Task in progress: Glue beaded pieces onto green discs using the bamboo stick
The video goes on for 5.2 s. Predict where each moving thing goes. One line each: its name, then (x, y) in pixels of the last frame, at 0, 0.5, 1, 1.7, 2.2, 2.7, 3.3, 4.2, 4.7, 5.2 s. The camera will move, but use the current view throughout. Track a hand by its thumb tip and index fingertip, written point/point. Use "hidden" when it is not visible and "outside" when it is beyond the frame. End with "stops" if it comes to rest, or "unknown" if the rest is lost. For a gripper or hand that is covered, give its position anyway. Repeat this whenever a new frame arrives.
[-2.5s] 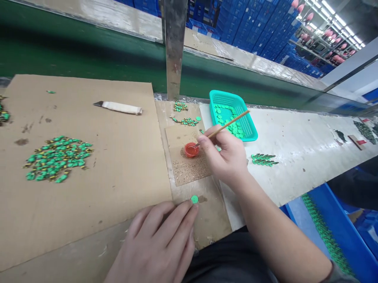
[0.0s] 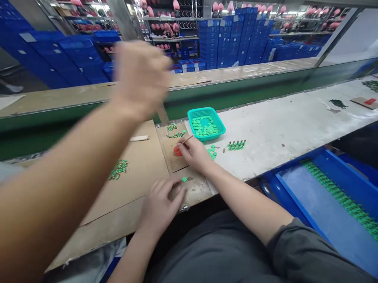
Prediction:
bamboo stick: (185, 141) (205, 152) (217, 168) (211, 164) (214, 162) (192, 124) (178, 132) (178, 131) (198, 140) (192, 141)
left hand: (186, 187)/(181, 183) (165, 194)/(167, 195) (152, 217)/(156, 209) (153, 207)/(156, 202) (153, 203)/(157, 201) (180, 189)/(180, 188) (180, 195)/(186, 190) stops
right hand: (174, 145)/(175, 146) (195, 155)/(192, 158) (202, 172)/(201, 174) (202, 164)/(205, 167) (205, 165)/(206, 170) (178, 134)/(182, 139) (169, 140)/(181, 146) (170, 140)/(181, 146) (185, 146)/(189, 151) (181, 149)/(185, 155)

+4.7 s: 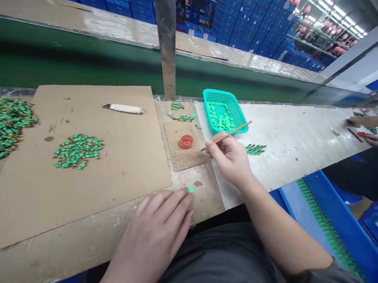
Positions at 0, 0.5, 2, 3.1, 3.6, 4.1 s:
bamboo stick: (227, 136) (213, 134) (226, 180) (199, 117) (211, 118) (200, 139)
right hand: (205, 140)/(209, 148) (196, 142)/(198, 151) (195, 186)/(200, 196) (181, 129)/(196, 140) (188, 130)/(201, 144) (182, 147)/(192, 160)

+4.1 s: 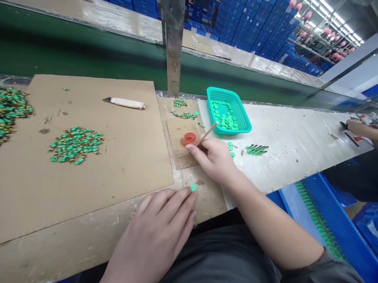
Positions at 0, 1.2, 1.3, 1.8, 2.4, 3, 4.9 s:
bamboo stick: (205, 137) (227, 176) (227, 176) (236, 176) (224, 203) (233, 211) hidden
left hand: (191, 212)/(197, 194) (192, 213)/(198, 195) (192, 213)/(198, 195) (191, 212)/(198, 195) (193, 209)/(200, 194) (186, 205)/(194, 193) outside
right hand: (186, 145)/(195, 158) (200, 182)/(204, 193) (200, 182)/(203, 193) (207, 179)/(209, 189) (205, 190)/(197, 193) (211, 197)/(203, 202) unknown

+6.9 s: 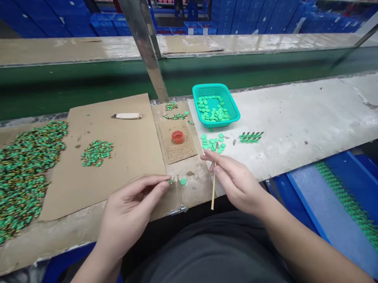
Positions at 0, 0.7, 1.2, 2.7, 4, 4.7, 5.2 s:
bamboo stick: (214, 178) (214, 168) (211, 177) (205, 161) (211, 166) (225, 173) (240, 180)
green disc: (183, 182) (183, 182) (183, 182) (183, 182) (183, 182) (178, 194) (217, 154)
green and gold beaded piece: (171, 181) (183, 179) (185, 180) (185, 181) (183, 181) (169, 190) (222, 150)
left hand: (167, 181)/(164, 182) (180, 181)/(181, 181) (180, 184)/(185, 183) (181, 183)/(184, 182) (180, 183)/(181, 184) (171, 182)/(170, 185) (220, 151)/(214, 153)
right hand: (216, 169)/(200, 153) (210, 175)/(217, 173) (206, 183)/(204, 188) (189, 173)/(192, 181) (189, 177)/(193, 184) (206, 183)/(208, 189) (227, 185)/(225, 191)

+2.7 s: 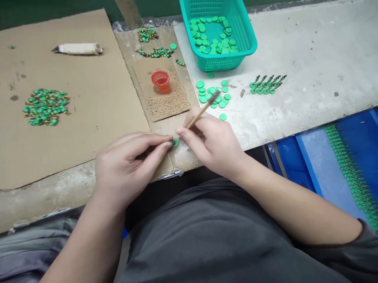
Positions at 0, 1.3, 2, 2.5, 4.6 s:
bamboo stick: (201, 112) (210, 119) (228, 130) (247, 139) hidden
green disc: (175, 142) (175, 142) (158, 155) (221, 104) hidden
green and gold beaded piece: (174, 141) (172, 141) (139, 146) (224, 94) hidden
left hand: (169, 144)/(173, 143) (166, 144)/(169, 145) (139, 133)/(135, 138) (223, 92)/(214, 100) unknown
right hand: (178, 129)/(183, 141) (177, 134)/(184, 144) (202, 143)/(204, 150) (231, 144)/(226, 152) unknown

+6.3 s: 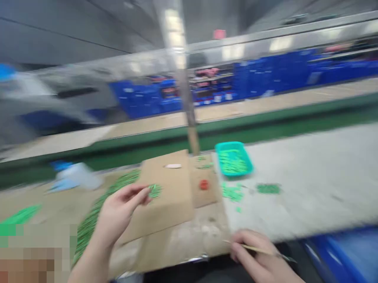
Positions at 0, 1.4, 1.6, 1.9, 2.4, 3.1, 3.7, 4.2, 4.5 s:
bamboo stick: (258, 250) (360, 282) hidden hidden hidden (234, 208) hidden hidden hidden
green disc: (239, 209) hidden hidden hidden (217, 232) (208, 229) (217, 232) (217, 231) (214, 231)
left hand: (157, 191)/(152, 192) (244, 213)/(242, 213) (243, 219)/(245, 219) (231, 225)/(233, 224) (212, 235)/(217, 230) (202, 231)/(206, 227) (215, 243)/(212, 233) (213, 236)/(212, 231) (210, 238)/(208, 232)
right hand: (233, 250)/(237, 267) (318, 261)/(309, 271) unknown

